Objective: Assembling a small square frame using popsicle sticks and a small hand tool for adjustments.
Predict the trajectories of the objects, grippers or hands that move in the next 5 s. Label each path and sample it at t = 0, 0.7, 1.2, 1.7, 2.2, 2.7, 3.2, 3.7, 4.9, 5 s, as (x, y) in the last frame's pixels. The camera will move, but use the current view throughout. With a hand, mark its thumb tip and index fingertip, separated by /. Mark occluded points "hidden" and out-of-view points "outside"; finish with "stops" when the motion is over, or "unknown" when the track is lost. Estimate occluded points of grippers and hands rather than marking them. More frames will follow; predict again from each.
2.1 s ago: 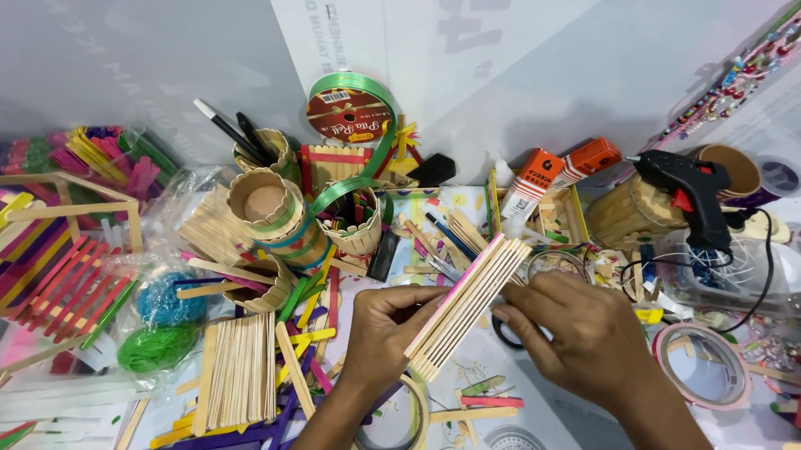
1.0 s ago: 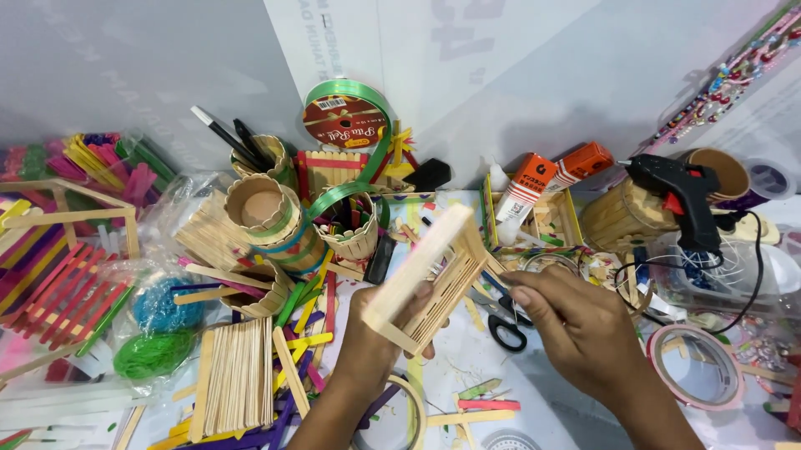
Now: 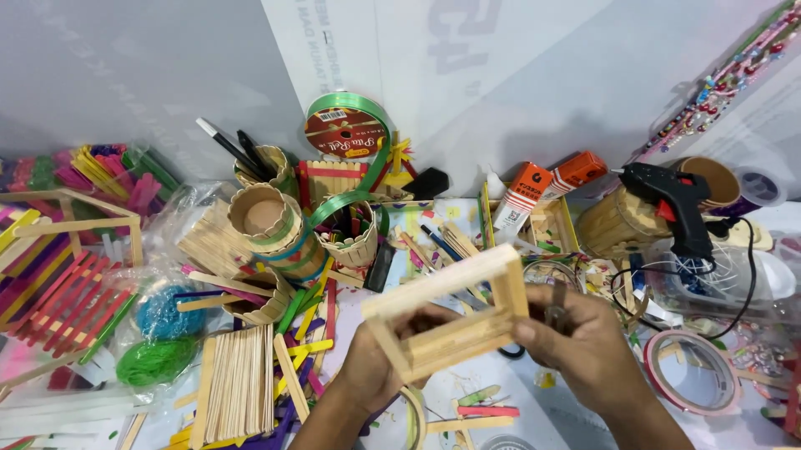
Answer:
rectangular popsicle stick frame: (447, 312) (473, 299) (432, 322) (438, 306) (474, 261) (494, 278) (449, 337) (441, 315) (457, 331) (456, 331)
small metal craft knife: (558, 304) (535, 322) (519, 335) (532, 336) (560, 308) (574, 287) (508, 303) (504, 315) stops
left hand: (411, 304)/(455, 321) (449, 313)/(443, 319) (454, 321)/(449, 278) (408, 312)/(426, 325) (451, 314)/(443, 287) (403, 319)/(450, 289) (449, 312)/(489, 331) (434, 293)/(466, 306) (444, 298)/(470, 329) (445, 299)/(470, 334)
right hand: (516, 330)/(496, 309) (484, 324)/(496, 293) (513, 344)/(491, 298) (520, 332)/(504, 293) (499, 315)/(497, 290) (528, 293)/(509, 267) (496, 313)/(480, 286) (496, 322)/(504, 306) (485, 324)/(508, 323) (485, 323)/(508, 320)

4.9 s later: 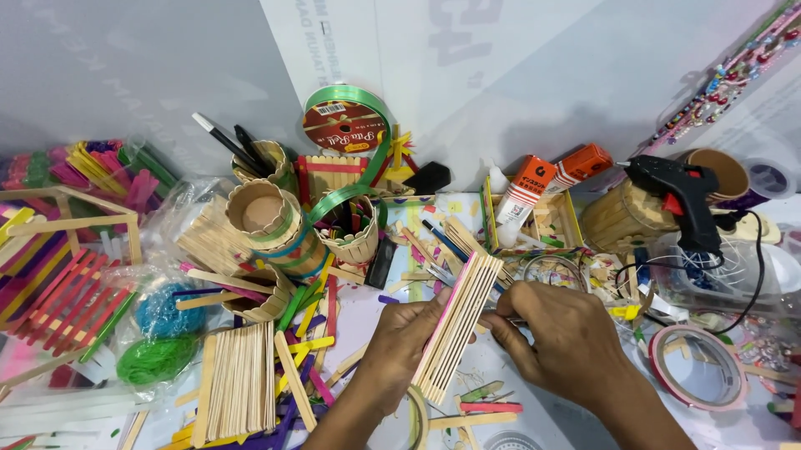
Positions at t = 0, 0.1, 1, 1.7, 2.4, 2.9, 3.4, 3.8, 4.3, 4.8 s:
rectangular popsicle stick frame: (458, 326) (457, 326) (458, 328) (457, 322) (446, 315) (446, 318) (458, 323) (460, 325) (447, 317) (450, 318)
small metal craft knife: (503, 315) (504, 314) (510, 303) (514, 296) (501, 323) (495, 297) (495, 299) (492, 297) stops
left hand: (445, 293)/(472, 325) (446, 294)/(472, 329) (447, 295)/(472, 331) (448, 295)/(473, 316) (439, 296)/(468, 303) (441, 297)/(473, 302) (444, 298)/(472, 312) stops
right hand: (487, 320)/(511, 318) (487, 319)/(511, 315) (499, 304)/(521, 301) (503, 298)/(525, 295) (498, 338)/(508, 326) (511, 306)/(506, 296) (514, 303)/(507, 299) (509, 304)/(517, 311) (505, 302)/(505, 298) (504, 302)/(501, 298)

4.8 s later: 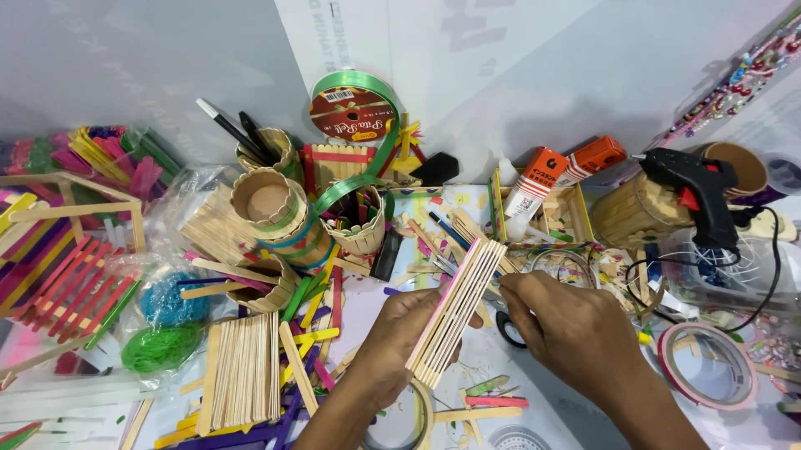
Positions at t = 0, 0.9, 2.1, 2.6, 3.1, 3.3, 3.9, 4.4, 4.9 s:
rectangular popsicle stick frame: (457, 311) (462, 313) (461, 316) (461, 313) (457, 319) (454, 317) (412, 291) (389, 293) (395, 310)
small metal craft knife: (496, 290) hidden hidden hidden (500, 289) (498, 289) (513, 295) (505, 297) (498, 294)
left hand: (449, 284)/(477, 301) (452, 286)/(478, 300) (451, 287)/(477, 296) (452, 288)/(477, 301) (451, 289)/(475, 300) (449, 287)/(474, 306) (430, 277)/(474, 286) (418, 271)/(472, 286) (456, 317)/(458, 311)
right hand: (512, 296)/(509, 291) (512, 292)/(519, 302) (507, 291)/(515, 303) (514, 292)/(511, 296) (507, 304)/(505, 295) (509, 305)/(500, 290) (528, 300)/(514, 283) (524, 298)/(505, 295) (506, 302)/(490, 327)

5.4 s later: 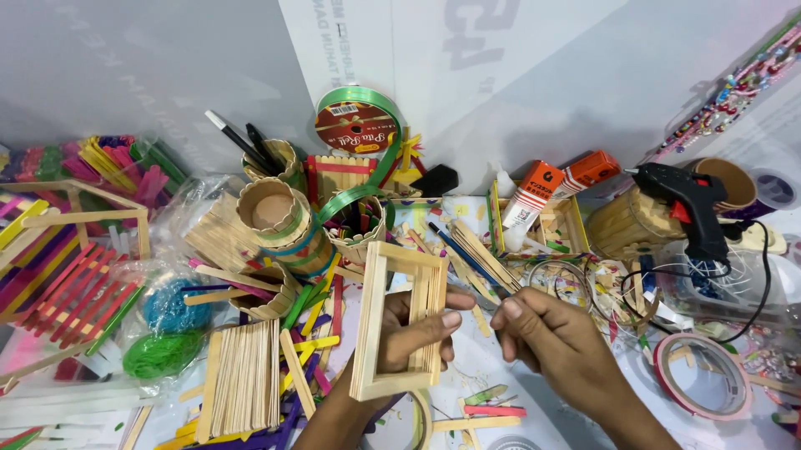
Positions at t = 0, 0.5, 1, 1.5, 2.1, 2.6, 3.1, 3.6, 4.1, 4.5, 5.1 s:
rectangular popsicle stick frame: (400, 319) (416, 341) (397, 336) (413, 330) (471, 353) (410, 311) (432, 339) (454, 346) (416, 315) (433, 330) (429, 325)
small metal craft knife: (504, 296) (480, 321) (483, 320) (482, 331) (487, 318) (490, 308) (509, 337) (501, 341) (516, 312) (486, 327) (465, 349)
left hand: (456, 315)/(469, 304) (471, 319)/(469, 289) (450, 299)/(451, 287) (404, 286)/(459, 280) (449, 306)/(473, 295) (429, 292)/(458, 329) (422, 380)/(457, 322) (465, 320)/(487, 315) (435, 307)/(444, 295) (430, 291)/(452, 275) (434, 297)/(458, 282)
right hand: (507, 305)/(493, 333) (483, 327)/(474, 357) (488, 329)/(472, 354) (477, 337)/(479, 317) (508, 328)/(501, 319) (509, 314)/(491, 334) (502, 342)/(508, 323) (480, 336)/(483, 335) (518, 309)/(509, 302) (495, 331)/(476, 309) (455, 358)/(458, 318)

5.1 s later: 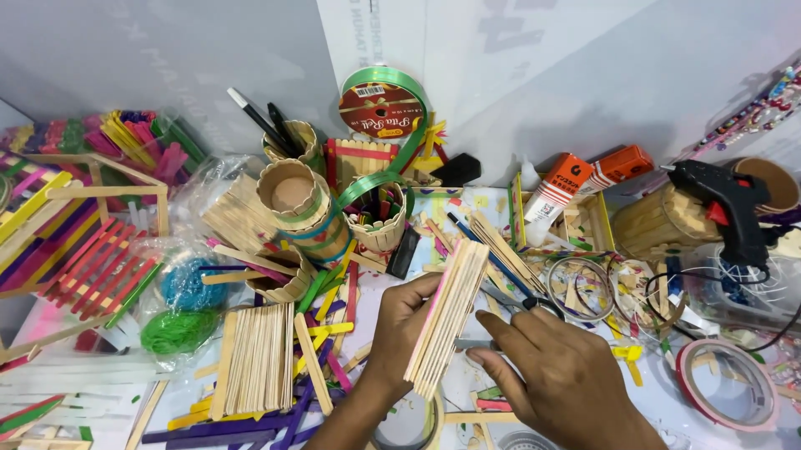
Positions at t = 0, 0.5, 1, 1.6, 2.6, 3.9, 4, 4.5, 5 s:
rectangular popsicle stick frame: (447, 319) (458, 328) (463, 332) (465, 333) (467, 336) (436, 300) (434, 299) (453, 319) (491, 326)
small metal craft knife: (483, 345) (485, 343) (494, 338) (503, 324) (507, 323) (526, 287) (525, 296) (552, 336) (524, 336)
left hand: (453, 290)/(478, 277) (462, 291)/(483, 278) (463, 293)/(481, 277) (464, 294)/(484, 282) (470, 299)/(491, 291) (451, 296)/(470, 290) (459, 288)/(484, 297) (481, 316)/(494, 319) (488, 312)/(502, 321)
right hand: (472, 354)/(477, 314) (476, 351)/(483, 319) (481, 344)/(489, 318) (491, 327)/(501, 308) (499, 331)/(510, 307) (543, 298)/(526, 282) (541, 295)/(519, 287) (508, 323)/(509, 304) (511, 319)/(520, 330)

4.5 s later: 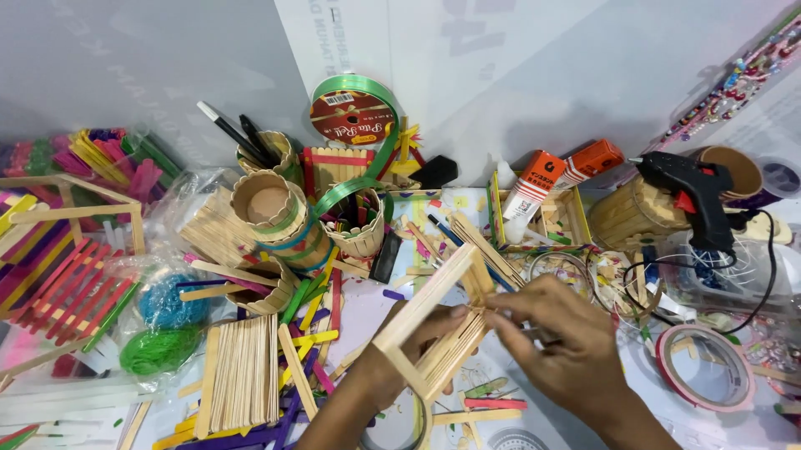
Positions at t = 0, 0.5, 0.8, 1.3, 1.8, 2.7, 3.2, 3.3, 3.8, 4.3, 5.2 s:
rectangular popsicle stick frame: (437, 321) (475, 325) (413, 291) (418, 305) (419, 306) (414, 297) (417, 299) (418, 299) (416, 298) (428, 306) (443, 324)
small metal craft knife: (532, 333) (508, 334) (557, 339) (532, 354) (555, 348) (497, 323) (487, 318) (489, 314) (492, 311) (487, 321) (492, 319)
left hand: (463, 317)/(478, 319) (472, 312)/(486, 320) (434, 290)/(447, 283) (446, 296)/(465, 313) (446, 298)/(462, 310) (438, 288)/(457, 296) (442, 289)/(453, 298) (442, 290)/(454, 296) (440, 290)/(460, 295) (443, 306)/(452, 302) (450, 303)/(468, 293)
right hand: (489, 322)/(489, 303) (494, 318)/(503, 327) (510, 334)/(503, 333) (499, 320)/(486, 291) (504, 328)/(502, 307) (493, 333)/(499, 316) (471, 331)/(501, 317) (475, 326)/(503, 314) (480, 323)/(505, 311) (477, 333)/(504, 321) (478, 326)/(509, 325)

